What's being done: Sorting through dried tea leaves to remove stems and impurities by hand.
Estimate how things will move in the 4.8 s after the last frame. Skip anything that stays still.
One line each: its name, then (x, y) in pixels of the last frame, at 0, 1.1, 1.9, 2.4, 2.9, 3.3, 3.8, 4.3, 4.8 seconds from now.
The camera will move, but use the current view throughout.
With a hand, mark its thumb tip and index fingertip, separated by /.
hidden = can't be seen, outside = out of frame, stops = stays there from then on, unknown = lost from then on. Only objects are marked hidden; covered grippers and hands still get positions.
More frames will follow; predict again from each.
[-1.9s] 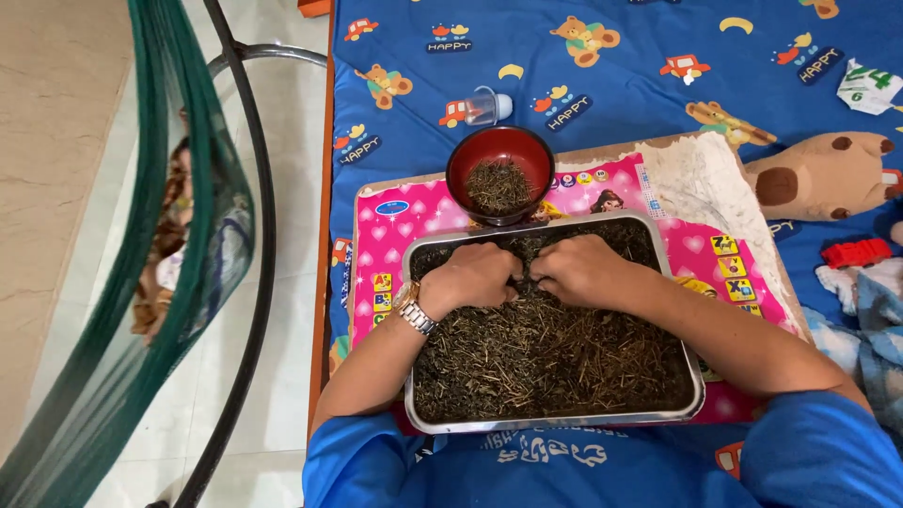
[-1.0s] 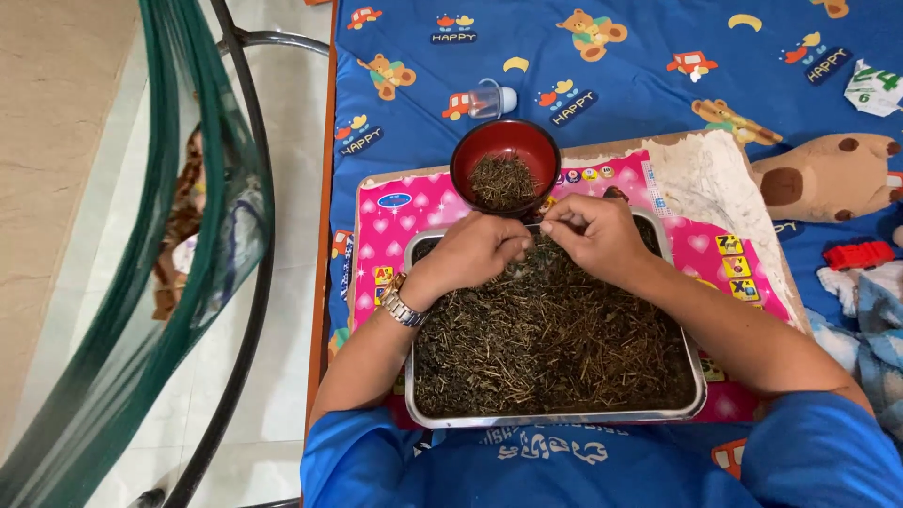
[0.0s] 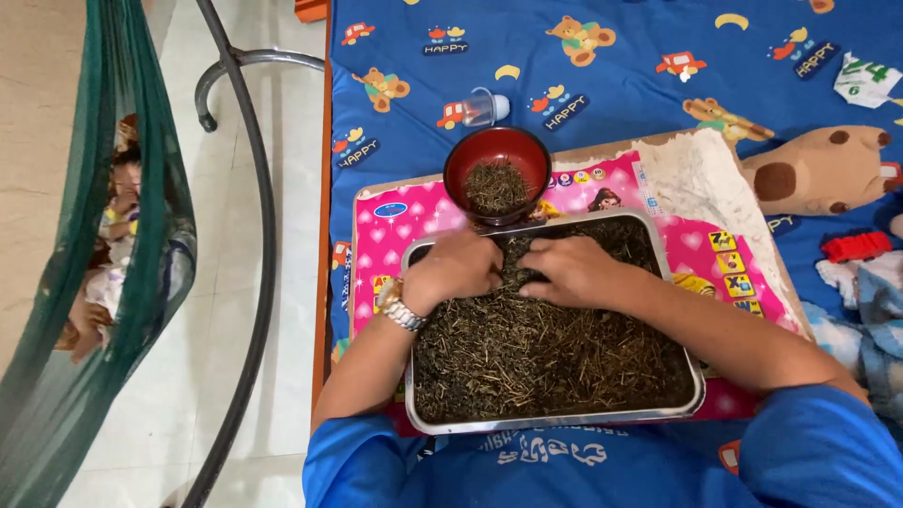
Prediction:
left hand: (495, 288)/(492, 283) (515, 320)/(509, 299) (493, 278)/(497, 280) (498, 258)/(510, 256) (480, 188)/(478, 179) (487, 228)/(490, 220) (501, 297)/(497, 294) (499, 283)/(503, 281) (505, 295)/(506, 289)
right hand: (524, 293)/(527, 275) (531, 275)/(530, 266) (527, 275)/(532, 273) (533, 281)/(554, 282) (533, 291)/(557, 286) (534, 220)/(539, 228) (534, 281)/(534, 274) (533, 285)/(538, 284) (539, 286)/(544, 284)

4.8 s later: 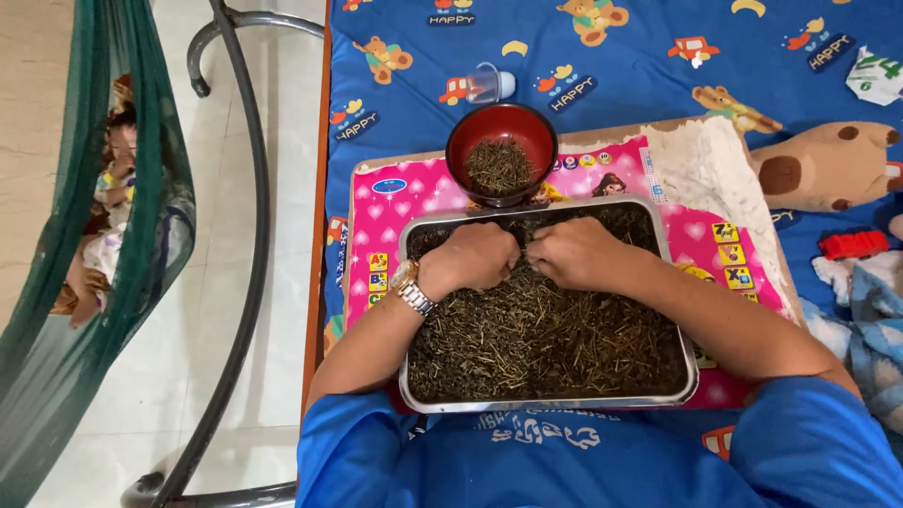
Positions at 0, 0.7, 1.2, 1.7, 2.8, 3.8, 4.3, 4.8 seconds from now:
left hand: (504, 277)/(505, 271) (496, 251)/(499, 251) (510, 264)/(512, 260) (512, 265)/(516, 260) (496, 273)/(500, 261) (492, 213)/(503, 205) (490, 271)/(485, 270) (511, 315)/(511, 274)
right hand: (539, 270)/(543, 268) (548, 244)/(547, 241) (544, 249)/(544, 249) (537, 264)/(533, 255) (540, 269)/(542, 267) (535, 273)/(539, 264) (545, 248)/(545, 237) (537, 317)/(538, 265)

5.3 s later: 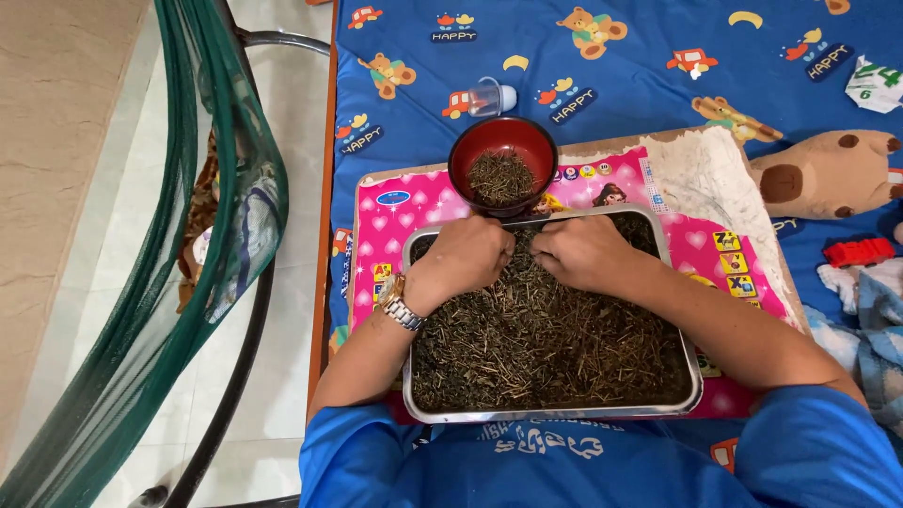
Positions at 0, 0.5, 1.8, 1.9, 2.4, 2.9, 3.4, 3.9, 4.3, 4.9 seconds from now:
left hand: (493, 264)/(497, 262) (501, 257)/(514, 254) (503, 289)/(504, 288) (499, 275)/(501, 276) (508, 295)/(507, 285) (500, 254)/(509, 257) (478, 264)/(492, 261) (507, 277)/(507, 279) (499, 273)/(501, 262) (493, 262)/(494, 252)
right hand: (541, 262)/(543, 259) (531, 272)/(533, 259) (537, 272)/(542, 274) (535, 279)/(539, 273) (534, 282)/(540, 274) (533, 291)/(538, 283) (543, 261)/(546, 257) (534, 277)/(540, 272) (538, 253)/(537, 255) (524, 182)/(520, 183)

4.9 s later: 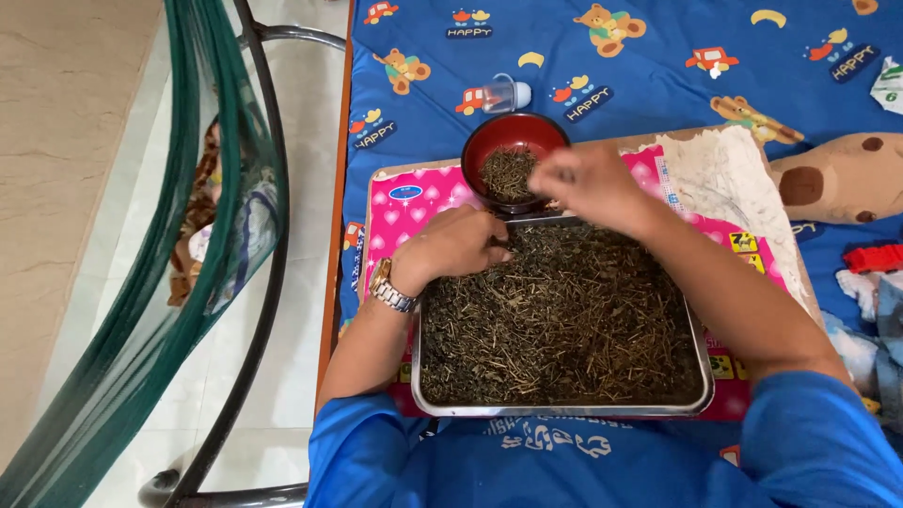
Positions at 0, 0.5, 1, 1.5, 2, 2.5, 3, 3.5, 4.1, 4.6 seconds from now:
green mesh hammock: (216, 226) (216, 226) (216, 226) (200, 229) (150, 234) (215, 223) (220, 219) (142, 219) (234, 217) (227, 217)
left hand: (504, 260)/(505, 250) (244, 212)/(222, 198) (203, 379)/(175, 399) (199, 393)/(153, 420) (166, 441)/(177, 447) (165, 462)/(162, 467) (238, 420)/(204, 429) (205, 417)/(189, 420) (212, 412)/(185, 434) (348, 309)/(326, 278)
right hand: (537, 181)/(533, 182) (548, 275)/(541, 262) (550, 294)/(559, 296) (539, 302)/(533, 282) (542, 303)/(534, 285) (543, 305)/(538, 286) (545, 298)/(543, 295) (544, 285)/(547, 275) (543, 299)/(548, 281) (552, 281)/(558, 296)

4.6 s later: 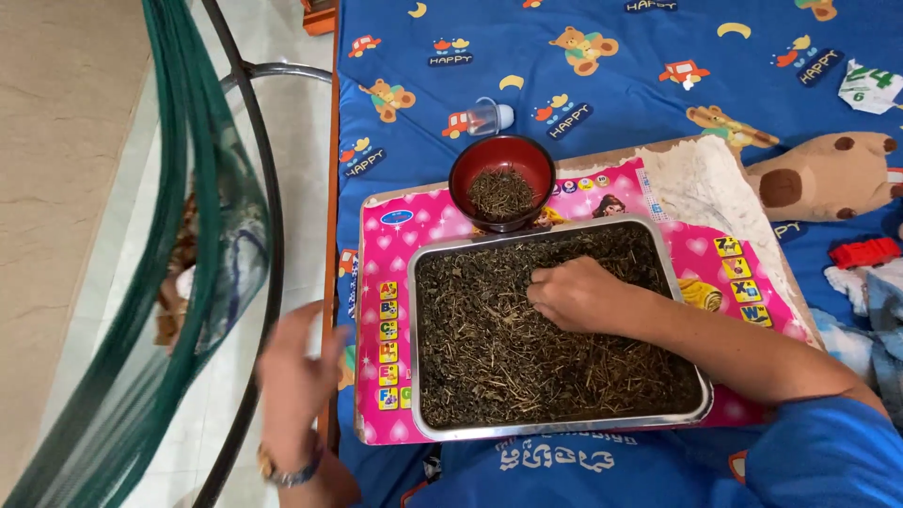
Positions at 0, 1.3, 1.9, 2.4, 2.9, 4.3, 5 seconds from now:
left hand: (345, 336)/(322, 307) (512, 312)/(496, 304) (508, 306)/(498, 300) (513, 307)/(508, 297) (511, 307)/(507, 300) (500, 288)/(492, 289) (506, 259)/(516, 260)
right hand: (546, 295)/(553, 310) (546, 304)/(548, 301) (539, 298)/(541, 288) (541, 300)/(548, 296) (539, 293)/(547, 298) (544, 285)/(539, 274) (533, 289)/(540, 279)

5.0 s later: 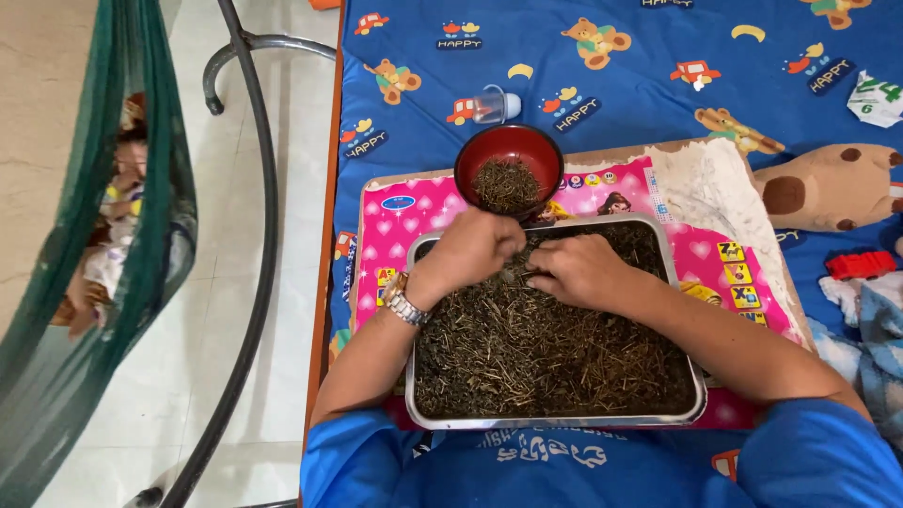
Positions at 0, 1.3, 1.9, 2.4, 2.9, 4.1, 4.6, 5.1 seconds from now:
left hand: (511, 252)/(521, 254) (521, 279)/(525, 271) (502, 290)/(500, 281) (494, 284)/(492, 276) (538, 264)/(542, 256) (517, 253)/(513, 241) (513, 271)/(516, 250) (518, 305)/(507, 286)
right hand: (534, 284)/(542, 275) (551, 274)/(548, 269) (551, 306)/(556, 290) (554, 271)/(549, 275) (552, 255)/(531, 232) (534, 268)/(540, 258) (549, 276)/(548, 273) (541, 277)/(547, 270)

